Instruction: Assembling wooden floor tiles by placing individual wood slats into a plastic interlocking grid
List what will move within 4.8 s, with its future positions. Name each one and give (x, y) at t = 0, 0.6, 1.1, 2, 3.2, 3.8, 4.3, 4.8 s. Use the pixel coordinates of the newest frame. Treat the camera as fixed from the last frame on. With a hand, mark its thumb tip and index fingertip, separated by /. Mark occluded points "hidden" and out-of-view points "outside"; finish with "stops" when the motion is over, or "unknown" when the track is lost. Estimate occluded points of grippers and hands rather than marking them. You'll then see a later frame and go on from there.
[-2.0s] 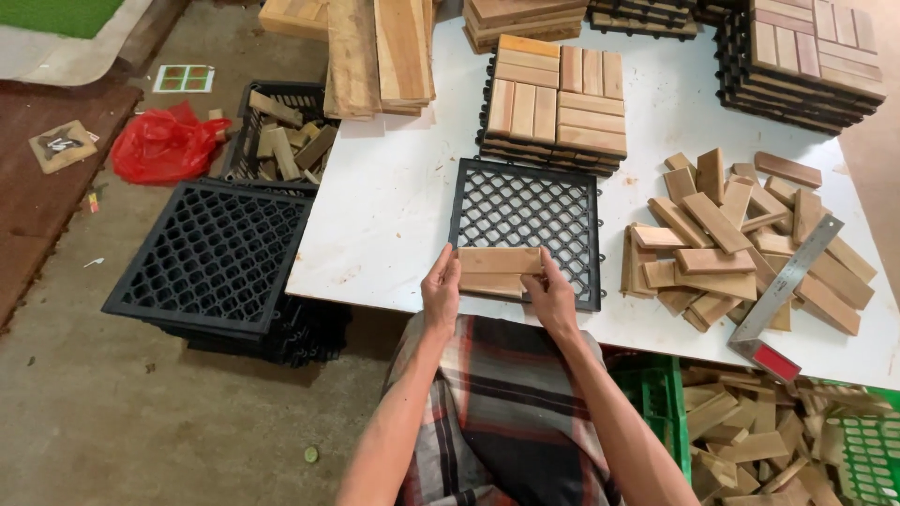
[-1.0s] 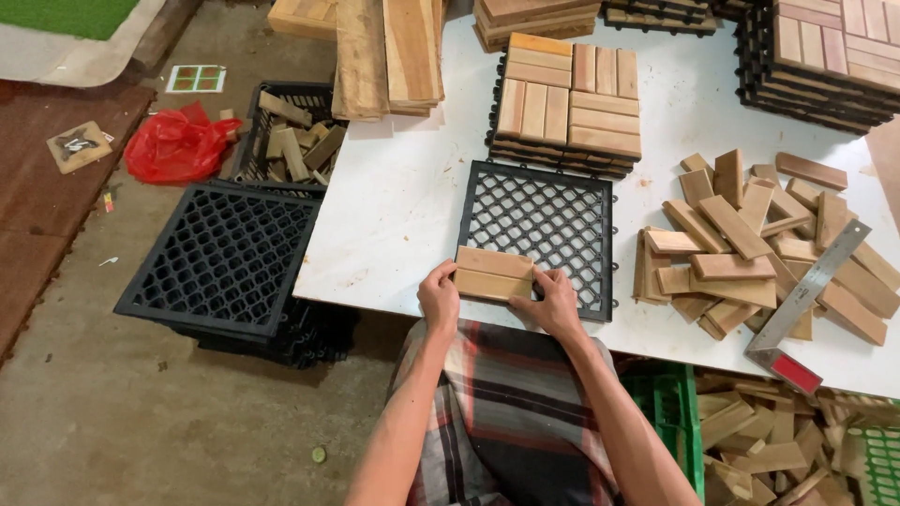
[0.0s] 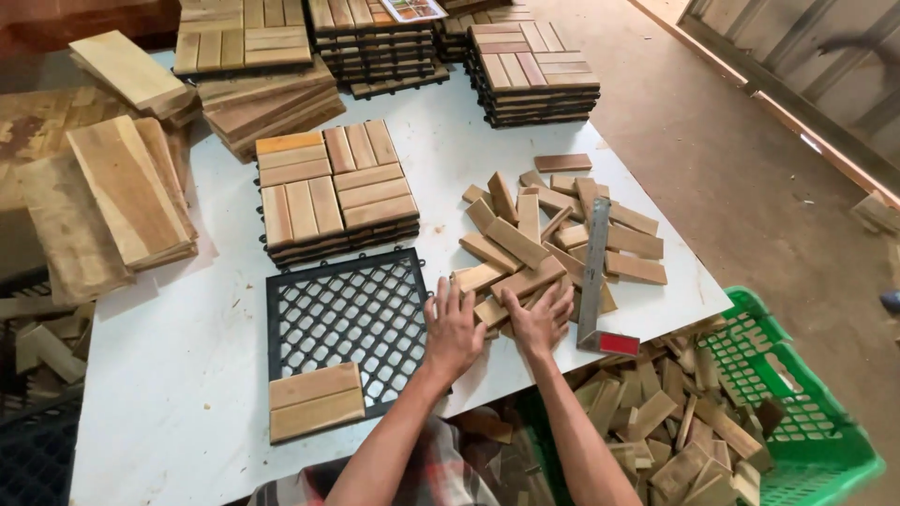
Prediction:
black plastic tile grid: (352, 337) (352, 337) (352, 337) (352, 337) (352, 337) (352, 337) (353, 350) (312, 362)
tan wooden slat: (318, 415) (318, 415) (318, 415) (318, 415) (318, 415) (318, 415) (319, 419) (306, 429)
light wooden slat: (314, 385) (314, 385) (314, 385) (314, 385) (314, 385) (314, 385) (312, 393) (291, 409)
pinkish wooden slat: hidden (496, 358) (496, 358) (493, 341) (475, 343) (414, 389) (389, 410) (357, 407)
reddish wooden slat: (527, 278) (521, 292) (517, 301) stops
left hand: (485, 324)/(472, 293) (496, 316)/(476, 300) (472, 321)/(460, 322) (477, 324)/(483, 337) (461, 357)/(467, 361) (386, 382)/(388, 376) (347, 437)/(314, 398) (337, 448)/(280, 400)
right hand: (499, 290)/(556, 285) (504, 311)/(556, 273) (531, 308)/(564, 289) (510, 357)/(494, 366) (462, 370)/(496, 339) (439, 416)/(434, 371) (422, 419)/(413, 389) (390, 412)/(368, 382)

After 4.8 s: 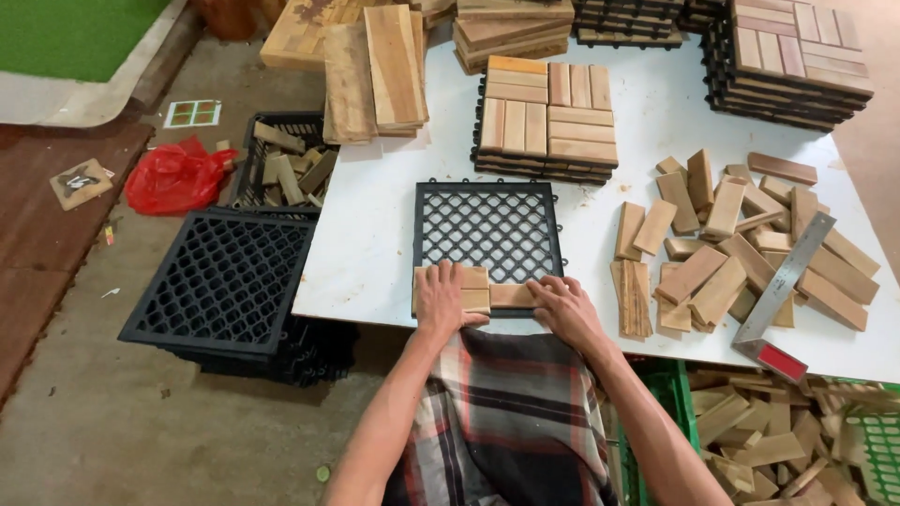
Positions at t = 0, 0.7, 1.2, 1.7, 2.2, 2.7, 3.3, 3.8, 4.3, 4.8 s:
tan wooden slat: (461, 299) (433, 302) stops
streaked wooden slat: (634, 298) (635, 287) (558, 303) (534, 308) (455, 340) (255, 252) hidden hidden hidden hidden
yellowish wooden slat: hidden hidden (622, 294) (622, 294) (622, 294) (622, 294) (622, 294) (623, 284) (572, 314) (531, 273)
left hand: (485, 322)/(456, 267) (485, 321)/(452, 267) (509, 290)/(496, 267) (497, 288)/(504, 291) (438, 294)/(449, 304) (299, 250)/(297, 255) (532, 321)/(540, 322) (572, 321)/(569, 312) (523, 288)/(533, 289) (493, 279)/(489, 270)
right hand: (537, 314)/(528, 282) (612, 308)/(640, 285) (585, 300)/(570, 291) (583, 296)/(561, 295) (506, 337)/(499, 347) (337, 255)/(349, 238) (622, 303)/(642, 291) (624, 302)/(634, 330) (612, 294)/(589, 318) (560, 274)/(572, 259)

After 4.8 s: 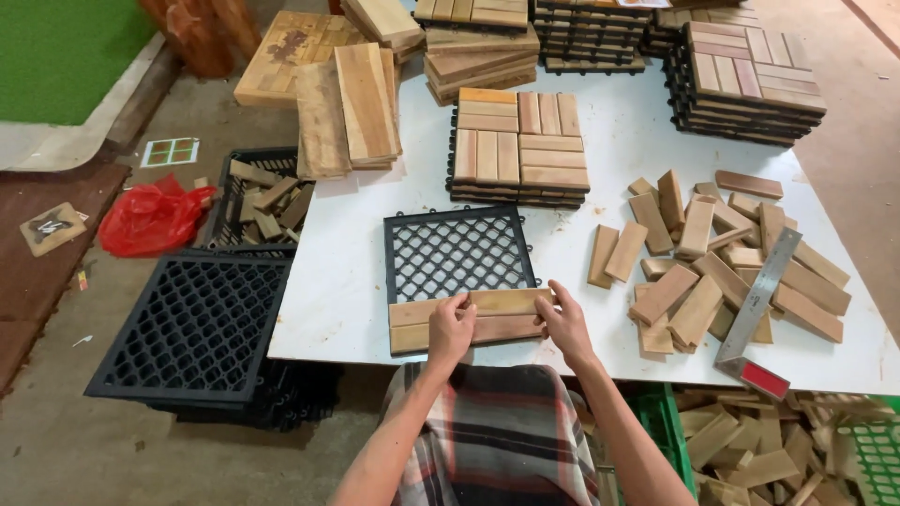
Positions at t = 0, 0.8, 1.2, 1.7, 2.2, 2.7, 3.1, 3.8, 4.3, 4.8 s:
stained wooden slat: hidden hidden hidden (653, 333) (655, 331) (584, 314) (537, 316) (439, 279) (421, 285) (422, 288)
left hand: (474, 307)/(470, 297) (451, 301)/(451, 295) (451, 301)/(452, 296) (463, 310)/(450, 298) (460, 315)/(451, 299) (461, 312)/(451, 298) (471, 308)/(458, 285) (401, 293)/(390, 279) (402, 295)/(396, 277) (431, 296)/(426, 278)
right hand: (539, 298)/(551, 283) (486, 360)/(490, 290) (532, 347)/(530, 334) (523, 346)/(529, 347) (629, 340)/(660, 332) (615, 329)/(602, 328) (569, 320)/(554, 328) (467, 274)/(463, 267) (430, 303)/(430, 278) (492, 328)/(497, 293)

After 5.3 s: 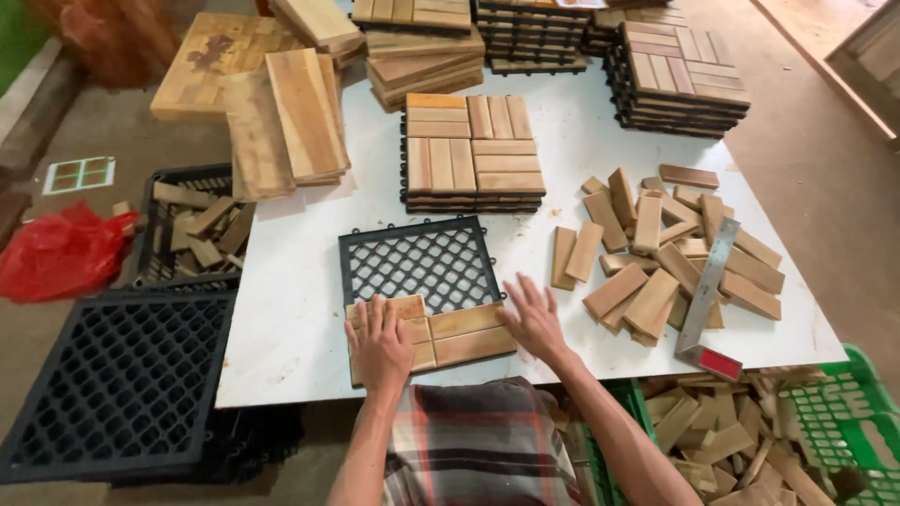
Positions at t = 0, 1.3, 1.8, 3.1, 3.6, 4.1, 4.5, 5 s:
pale wooden slat: (584, 252) (488, 307) (473, 315) hidden (210, 219) stops
brown wooden slat: (562, 259) (562, 259) (562, 259) (562, 259) (546, 267) (457, 340) (463, 338) (459, 297)
left hand: (401, 322)/(392, 303) (465, 318)/(447, 295) (422, 317)/(426, 303) (355, 364)/(333, 342) (393, 379)/(380, 362) (422, 338)/(425, 328) (404, 334)/(441, 336) (427, 312)/(424, 301)
right hand: (494, 310)/(502, 281) (526, 285)/(514, 287) (516, 302)/(507, 303) (353, 341)/(347, 308) (541, 299)/(553, 280) (497, 361)/(492, 318) (504, 351)/(502, 314) (480, 304)/(492, 277)

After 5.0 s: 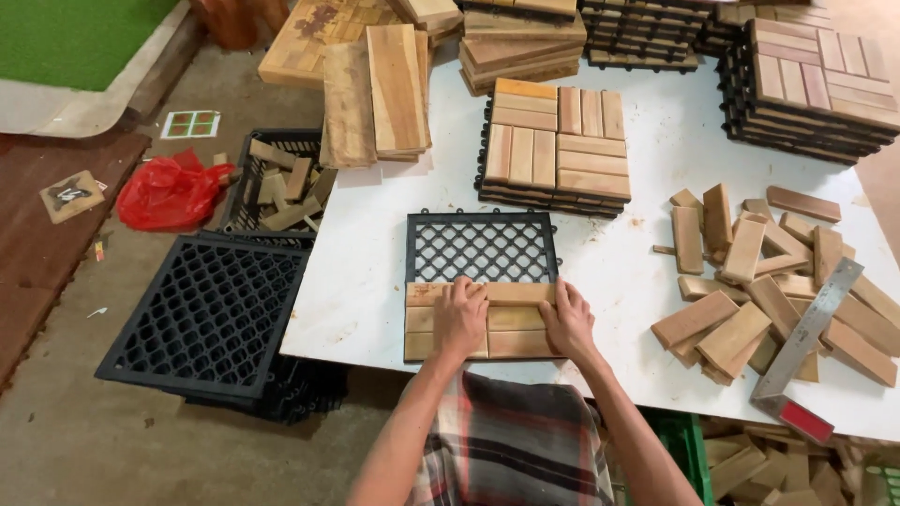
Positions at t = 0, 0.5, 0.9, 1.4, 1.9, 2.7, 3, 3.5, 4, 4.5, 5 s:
beige wooden slat: (734, 336) (734, 336) (734, 336) (734, 336) (735, 330) (495, 308) (498, 314) (493, 289) (431, 274) (441, 276) (440, 280)
left hand: (486, 302)/(484, 289) (478, 302)/(477, 285) (475, 299)/(473, 280) (465, 305)/(462, 288) (463, 308)/(464, 289) (482, 320)/(458, 279) (469, 319)/(467, 294) (437, 299)/(434, 280) (403, 303)/(390, 280) (416, 296)/(410, 273) (467, 305)/(447, 276)
right hand: (541, 303)/(558, 278) (520, 294)/(515, 269) (484, 316)/(498, 282) (510, 312)/(528, 280) (693, 325)/(754, 328) (505, 337)/(520, 294) (513, 335)/(521, 308) (497, 313)/(514, 282) (449, 282)/(439, 271) (463, 287)/(453, 275) (510, 303)/(519, 278)

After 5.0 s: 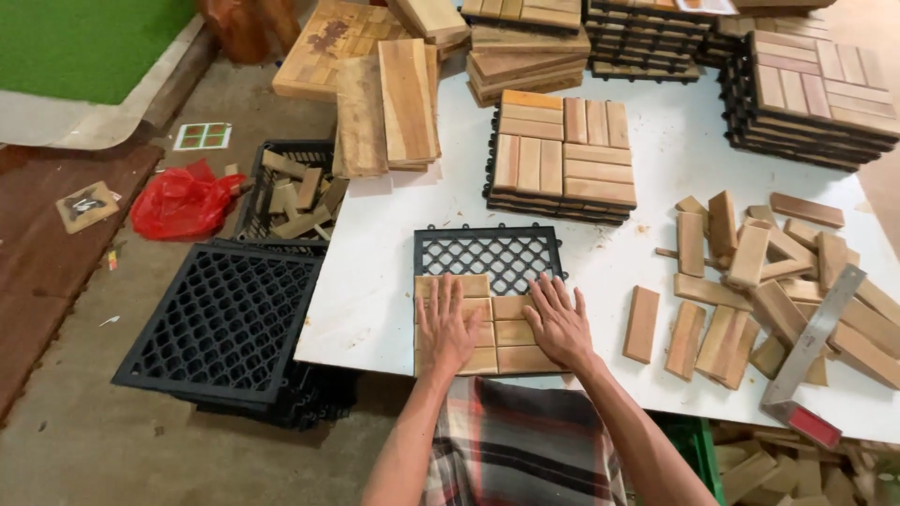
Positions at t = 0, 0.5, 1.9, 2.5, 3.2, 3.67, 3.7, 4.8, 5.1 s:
reddish wooden slat: (641, 323) (646, 314) (532, 288) stops
orange-brown wooden slat: (685, 339) (685, 339) (685, 339) (685, 339) (598, 316) (532, 307) (529, 307) (435, 345) (415, 360)
left hand: (480, 311)/(459, 282) (471, 313)/(452, 285) (489, 302)/(497, 289) (490, 308)/(495, 288) (500, 297)/(496, 284) (523, 315)/(500, 302) (522, 315)/(500, 307) (425, 331)/(432, 352) (412, 342)/(432, 355)
right hand: (522, 309)/(531, 285) (630, 327)/(662, 315) (497, 321)/(507, 287) (612, 328)/(638, 306) (614, 315)/(604, 308) (546, 305)/(534, 300) (543, 305)/(530, 300) (451, 345)/(438, 340) (428, 364)/(423, 357)

